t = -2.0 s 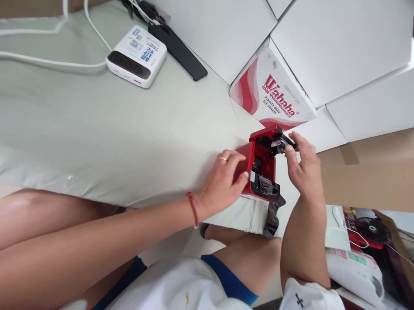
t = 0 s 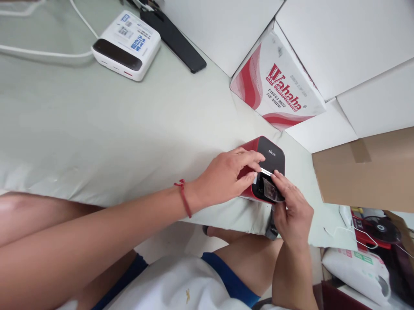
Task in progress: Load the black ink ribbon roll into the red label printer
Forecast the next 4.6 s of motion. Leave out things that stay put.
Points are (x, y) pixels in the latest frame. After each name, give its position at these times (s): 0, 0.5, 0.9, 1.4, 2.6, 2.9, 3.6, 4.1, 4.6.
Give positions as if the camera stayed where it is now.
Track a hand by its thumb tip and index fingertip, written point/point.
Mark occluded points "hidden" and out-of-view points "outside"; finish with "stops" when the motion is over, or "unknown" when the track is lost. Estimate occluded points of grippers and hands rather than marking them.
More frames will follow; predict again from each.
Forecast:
black ribbon roll with crinkled tail: (270, 189) (266, 189) (267, 184) (266, 172) (256, 217) stops
black ribbon roll with smooth tail: (272, 226) (272, 226) (272, 226) (272, 226) (277, 215) (310, 217) (268, 186) (267, 188) (270, 191)
left hand: (251, 172)/(265, 165) (250, 174)/(248, 143) (250, 176)/(247, 153) (252, 176)/(244, 157) (252, 174)/(245, 162) (252, 175)/(245, 162) (252, 175)/(245, 162) (252, 175)/(245, 163) (253, 172)/(252, 154)
right hand: (280, 197)/(269, 176) (275, 213)/(263, 205) (286, 183)/(271, 177) (264, 170)/(260, 161) (277, 195)/(279, 191) (317, 219)/(308, 202) (259, 165)/(252, 164) (304, 146)/(305, 128) (271, 182)/(265, 167)

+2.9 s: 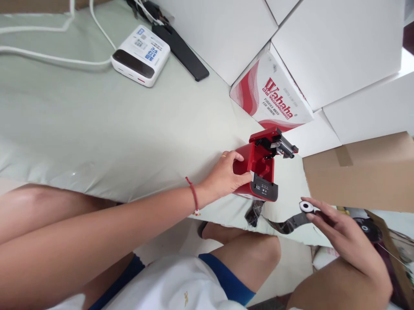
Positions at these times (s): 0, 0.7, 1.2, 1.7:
black ribbon roll with smooth tail: (301, 214) (265, 185) (264, 187) (267, 190)
left hand: (251, 175)/(244, 163) (251, 175)/(244, 163) (250, 175)/(244, 164) (252, 172)/(251, 156)
right hand: (307, 215)/(300, 202) (256, 167)/(250, 166) (296, 150)/(296, 135) (267, 181)/(262, 168)

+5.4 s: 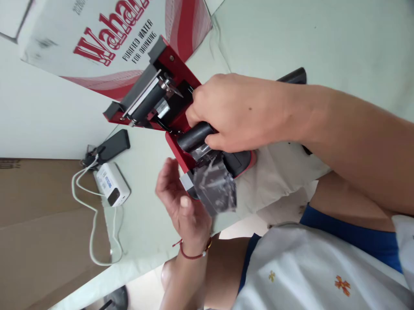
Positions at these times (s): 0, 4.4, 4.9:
left hand: (183, 196)/(169, 169) (189, 175)/(177, 147) (186, 177)/(175, 150)
right hand: (210, 131)/(201, 130) (211, 127)/(216, 135) (210, 133)/(209, 141)

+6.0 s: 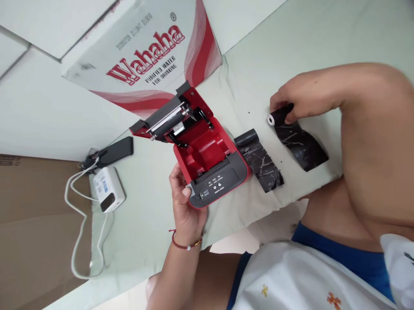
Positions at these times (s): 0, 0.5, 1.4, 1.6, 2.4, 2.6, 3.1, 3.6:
black ribbon roll with smooth tail: (292, 131) (223, 183) (217, 174) (216, 173) (208, 188) (208, 188) (208, 188) hidden
right hand: (289, 121)/(275, 115) (208, 157)/(198, 159) (195, 138)/(199, 149) (190, 78)/(189, 92) (233, 152)/(249, 162) (230, 152)/(251, 160) (226, 146)/(241, 153) unknown

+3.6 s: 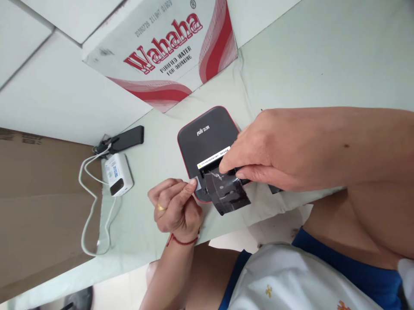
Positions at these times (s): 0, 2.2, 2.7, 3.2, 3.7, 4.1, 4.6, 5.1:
red label printer with hinged lid: (212, 152) (220, 151) (219, 152) (221, 149) (216, 154) (215, 154) (209, 156) (208, 156)
black ribbon roll with crinkled tail: (276, 189) (276, 189) (245, 180) (214, 171) (220, 166) (227, 179) (232, 188) (219, 179)
left hand: (192, 184)/(200, 182) (201, 193)/(195, 180) (201, 191)/(195, 180) (205, 191)/(198, 177) (216, 206)/(224, 193) (218, 207)/(221, 191) (218, 207)/(225, 193) (185, 193)/(166, 170)

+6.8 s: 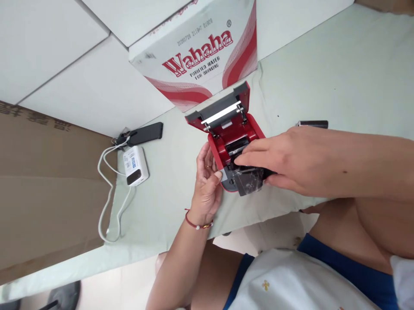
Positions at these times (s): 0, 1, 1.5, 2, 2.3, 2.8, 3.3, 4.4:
black ribbon roll with crinkled tail: (245, 169) (280, 169) (298, 169) stops
black ribbon roll with smooth tail: (312, 126) (312, 126) (312, 146) (289, 152) (261, 160) (248, 164) (255, 167) (253, 174)
left hand: (222, 171)/(207, 143) (219, 171)/(211, 151) (219, 170)/(212, 151) (219, 170)/(212, 152) (220, 169)/(213, 152) (218, 171)/(213, 154) (243, 193)/(250, 180) (237, 197)/(253, 192)

